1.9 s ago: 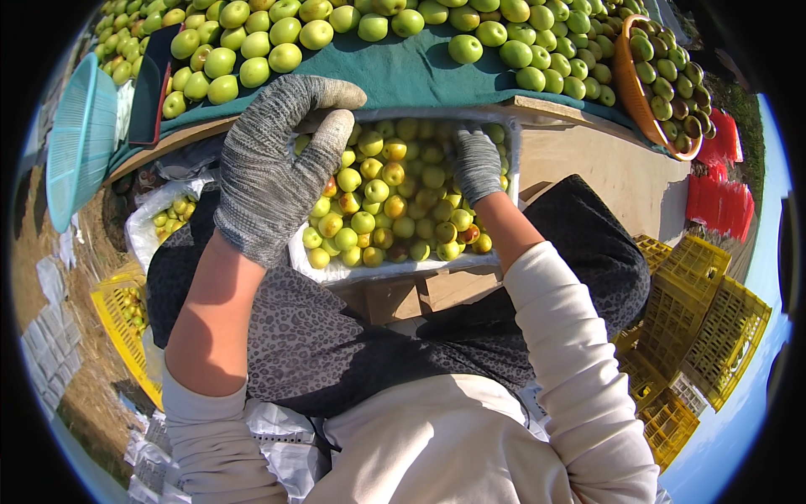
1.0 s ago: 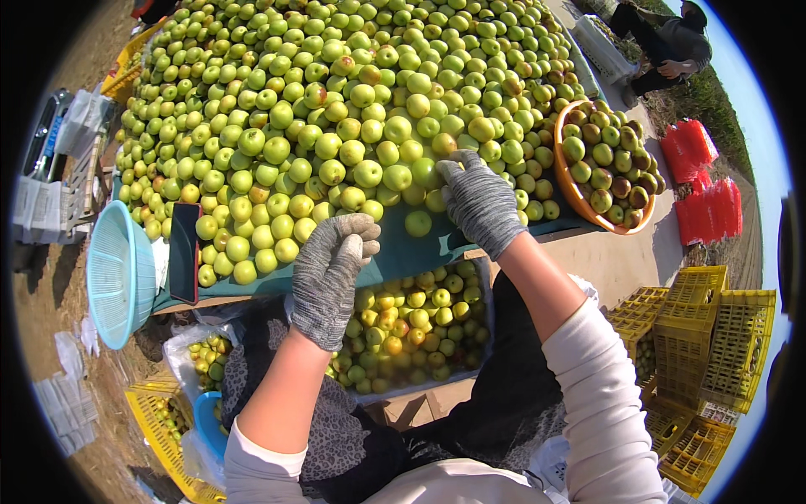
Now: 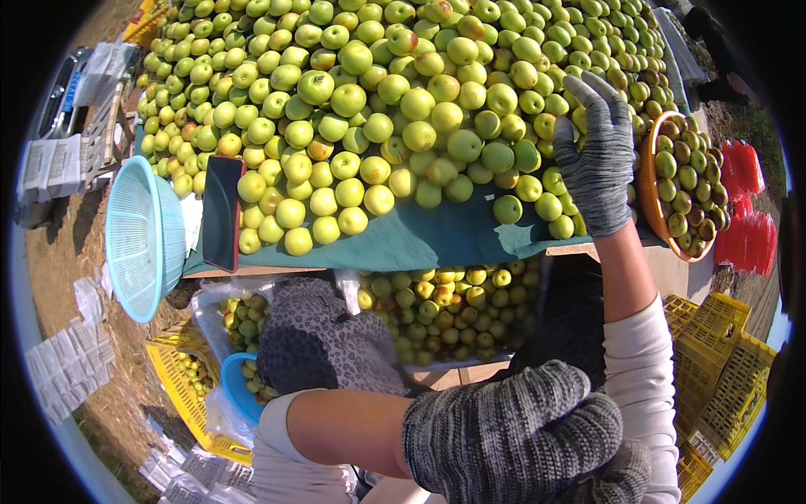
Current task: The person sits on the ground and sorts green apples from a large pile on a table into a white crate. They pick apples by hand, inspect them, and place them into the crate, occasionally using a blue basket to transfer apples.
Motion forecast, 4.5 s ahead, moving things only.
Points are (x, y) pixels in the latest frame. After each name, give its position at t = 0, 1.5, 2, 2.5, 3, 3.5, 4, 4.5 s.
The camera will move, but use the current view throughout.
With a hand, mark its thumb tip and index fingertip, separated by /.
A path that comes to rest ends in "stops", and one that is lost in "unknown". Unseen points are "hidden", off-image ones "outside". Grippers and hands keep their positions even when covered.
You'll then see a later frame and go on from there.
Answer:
yellow-green apple: hidden hidden hidden hidden hidden (375, 125) (402, 136) (417, 154)
left hand: (597, 484)/(630, 455) (448, 118)/(424, 88) (428, 112)/(432, 106) (440, 125)/(448, 118) (434, 136)/(447, 132) (348, 104)/(370, 96) (395, 102)/(420, 99) (421, 124)/(431, 108)
right hand: (565, 118)/(568, 81) (436, 59)/(416, 40) outside outside outside (429, 1)/outside outside outside

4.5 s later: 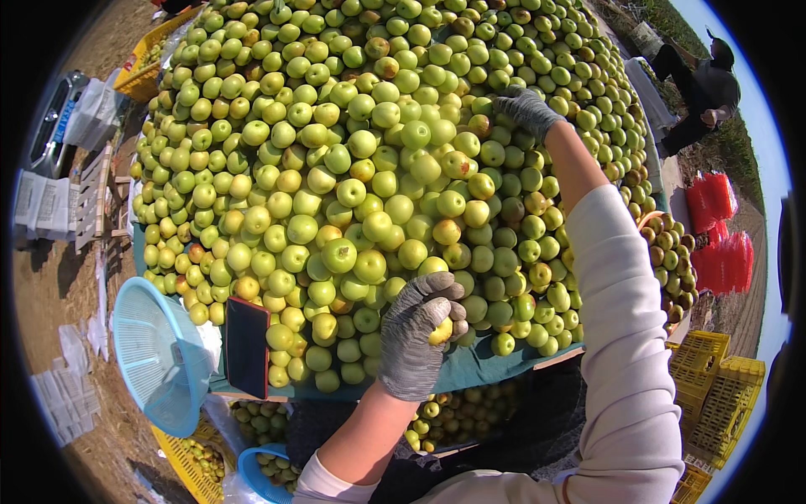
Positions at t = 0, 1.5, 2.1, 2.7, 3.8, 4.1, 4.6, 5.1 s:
yellow-green apple: (438, 330) (425, 335) (428, 334) (421, 328) (427, 328) (427, 327) (434, 335) (432, 375)
yellow apple with red blush: hidden (421, 297) (413, 302) (400, 296) (409, 299) (408, 297) (426, 294) (423, 335)
left hand: (441, 305)/(447, 281) (404, 281)/(440, 284) (378, 273)/(434, 298) (363, 272)/(424, 282) (377, 274)/(432, 287) (381, 274)/(434, 283) (398, 275)/(443, 269) (381, 316)/(440, 305)
right hand: (493, 101)/(501, 97) (573, 113)/(573, 101) (527, 129)/(537, 123) (504, 150)/(494, 134) (500, 92)/(498, 72) (487, 102)/(488, 81) (494, 109)/(490, 98) (527, 120)/(518, 108)

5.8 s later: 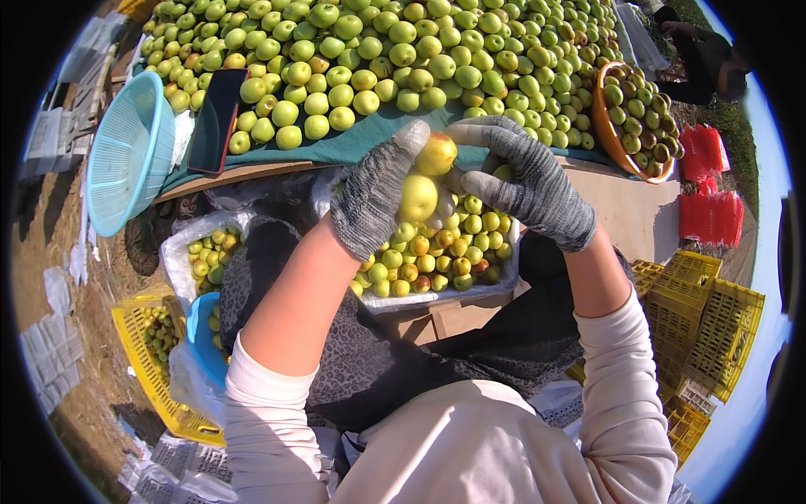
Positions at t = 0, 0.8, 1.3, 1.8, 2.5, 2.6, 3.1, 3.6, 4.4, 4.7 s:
yellow-green apple: (417, 198) (432, 346) (144, 381) hidden hidden hidden hidden hidden hidden hidden
yellow apple with red blush: (435, 154) (447, 301) (130, 377) (363, 287) hidden hidden hidden hidden hidden hidden
green apple: (504, 176) (487, 303) (504, 290) (471, 316) (489, 227) (486, 225) (483, 229) (490, 230) (476, 235) (478, 234)
left hand: (424, 126)/(449, 155) (476, 323)/(483, 273) (113, 379)/(123, 356) (300, 264)/(353, 245) (422, 275)/(422, 268) (432, 266)/(428, 256) (425, 234)/(427, 212) (429, 250)/(435, 227) (420, 231)/(419, 219) (428, 229)/(423, 215)
right hand: (460, 187)/(452, 137) (451, 327)/(449, 273) (494, 269)/(486, 253) (447, 319)/(445, 280) (478, 237)/(489, 220) (479, 234)/(489, 216) (478, 236)/(485, 223) (485, 233)/(486, 218) (476, 234)/(475, 225) (476, 234)/(475, 223)

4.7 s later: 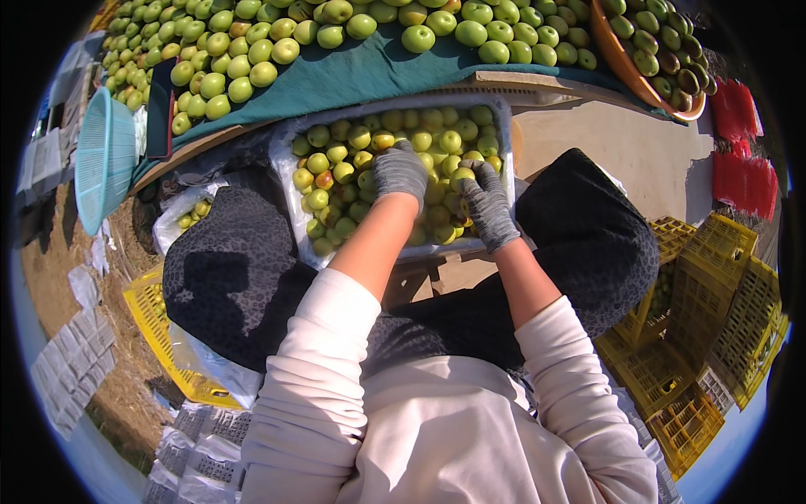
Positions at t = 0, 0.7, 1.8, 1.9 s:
reddish apple: (393, 171) (380, 166) (398, 194) (398, 194)
left hand: (405, 176)/(401, 160) (387, 181)/(371, 156) (405, 202)/(397, 185) (406, 203)/(398, 187)
right hand: (459, 178)/(460, 166) (440, 179)/(440, 160) (435, 170)/(425, 159) (435, 170)/(425, 160)

